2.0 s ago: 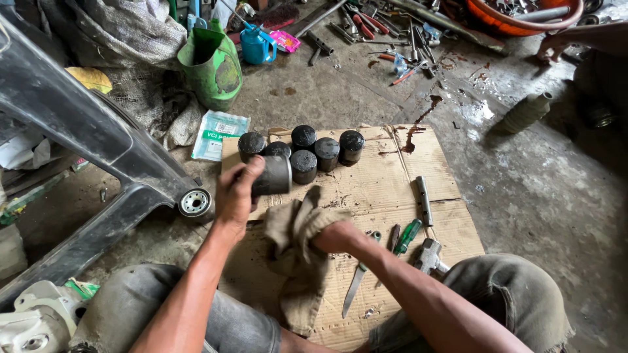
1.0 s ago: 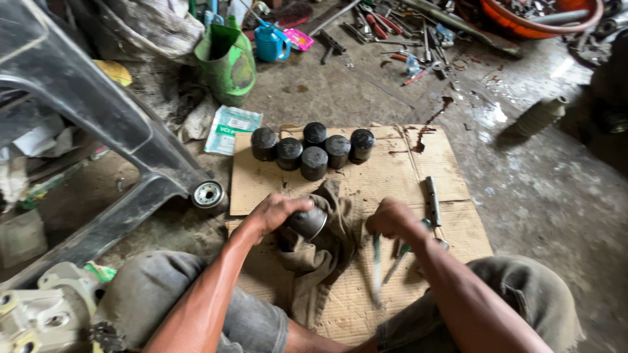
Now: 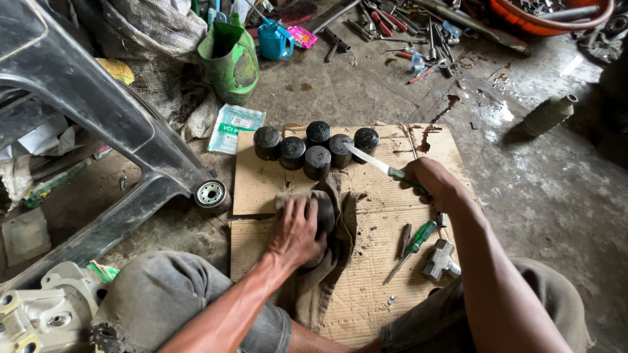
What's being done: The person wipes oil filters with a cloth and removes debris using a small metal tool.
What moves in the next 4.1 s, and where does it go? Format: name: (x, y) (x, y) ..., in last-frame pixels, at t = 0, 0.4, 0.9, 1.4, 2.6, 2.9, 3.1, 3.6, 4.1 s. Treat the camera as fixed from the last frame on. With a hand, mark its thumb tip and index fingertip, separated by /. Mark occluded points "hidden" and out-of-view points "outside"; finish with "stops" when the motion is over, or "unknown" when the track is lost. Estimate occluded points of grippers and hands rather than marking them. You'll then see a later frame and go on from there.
black oil filter: (321, 216) (315, 204) (311, 207) (312, 207) (310, 207) (312, 206) (312, 208) stops
green-handled knife: (386, 169) (361, 190) (338, 199) (335, 213) (336, 197) (335, 212) (339, 200) (338, 205) (333, 215)
left hand: (325, 233)/(311, 201) (316, 224)/(305, 187) (305, 225)/(306, 195) (305, 227)/(306, 192) (297, 224)/(302, 191) (299, 225)/(304, 193) (299, 225)/(303, 193) (296, 224)/(302, 192) (290, 225)/(300, 195)
right hand: (408, 173)/(408, 183) (367, 195)/(368, 196) (345, 197)/(346, 199) (344, 203)/(343, 211) (343, 201)/(343, 206) (343, 206)/(341, 212) (349, 196)/(344, 203) (344, 206)/(341, 210) (348, 206)/(334, 214)

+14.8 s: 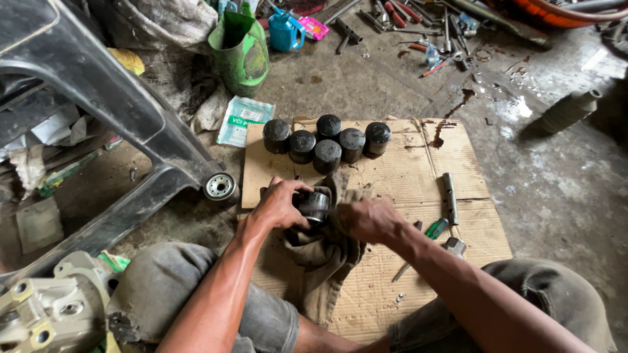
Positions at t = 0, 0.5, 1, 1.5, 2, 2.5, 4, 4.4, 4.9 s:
green-handled knife: (337, 210) (340, 208) (346, 197) (341, 202) (341, 199) (338, 202) (349, 199) (347, 199) (343, 196)
left hand: (306, 228)/(310, 190) (311, 229)/(316, 193) (304, 226)/(308, 192) (305, 229)/(305, 190) (303, 231)/(302, 189) (303, 230)/(302, 188) (308, 220)/(313, 167) (309, 221)/(310, 167) (308, 218)/(309, 170)
right hand: (347, 211)/(342, 212) (355, 211)/(352, 213) (361, 206)/(354, 209) (347, 207)/(338, 211) (351, 212)/(340, 213) (341, 216)/(342, 222) (351, 201)/(356, 208) (351, 204)/(358, 215) (354, 206)/(355, 213)

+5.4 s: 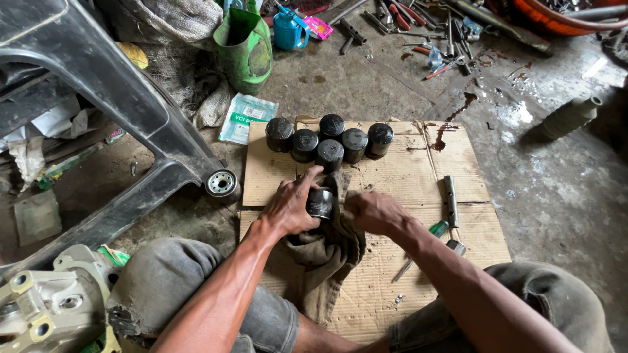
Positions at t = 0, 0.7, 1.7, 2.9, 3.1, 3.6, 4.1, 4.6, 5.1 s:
left hand: (317, 218)/(317, 163) (306, 209)/(319, 169) (309, 214)/(315, 161) (316, 214)/(320, 163) (309, 215)/(318, 161) (304, 216)/(314, 166) (306, 216)/(313, 169) (305, 219)/(309, 173) (305, 222)/(308, 176)
right hand: (354, 204)/(354, 215) (349, 208)/(353, 219) (354, 201)/(355, 207) (350, 203)/(350, 211) (355, 205)/(355, 213) (345, 201)/(352, 207) (350, 212)/(350, 222) (346, 214)/(350, 224) (353, 207)/(340, 189)

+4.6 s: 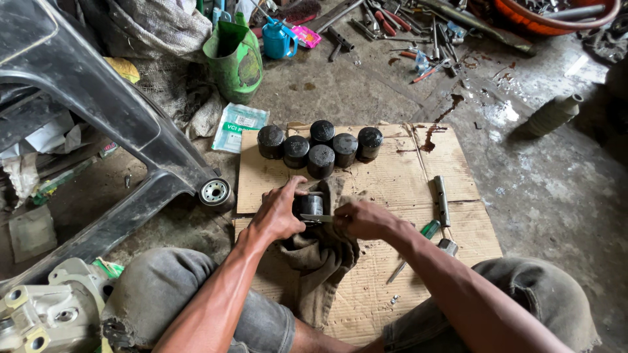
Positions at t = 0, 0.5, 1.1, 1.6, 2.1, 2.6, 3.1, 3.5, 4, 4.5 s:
black oil filter: (309, 206) (307, 208) (305, 208) (305, 207) (303, 205) (301, 193) (309, 200) (307, 212) (303, 215) (312, 207)
brown cloth rag: (319, 252) (318, 251) (317, 250) (317, 250) (317, 250) (319, 244) (342, 231) (331, 224) (320, 222) (331, 227)
green-handled knife: (334, 219) (347, 202) (375, 205) (357, 205) (390, 223) (429, 222) stops
left hand: (298, 224)/(302, 178) (299, 227)/(300, 181) (297, 226)/(298, 183) (298, 226)/(297, 183) (294, 222)/(296, 180) (299, 209)/(293, 175) (305, 217)/(301, 186) (291, 224)/(299, 190) (297, 231)/(298, 195) (319, 223)/(310, 191)
right hand: (339, 218)/(343, 228) (345, 210)/(333, 193) (382, 208)/(365, 206) (342, 208)/(359, 222) (365, 220)/(380, 230) (340, 212)/(345, 223) (360, 189)/(346, 196) (325, 217)/(331, 197) (306, 214)/(317, 206) (330, 192)/(312, 203)

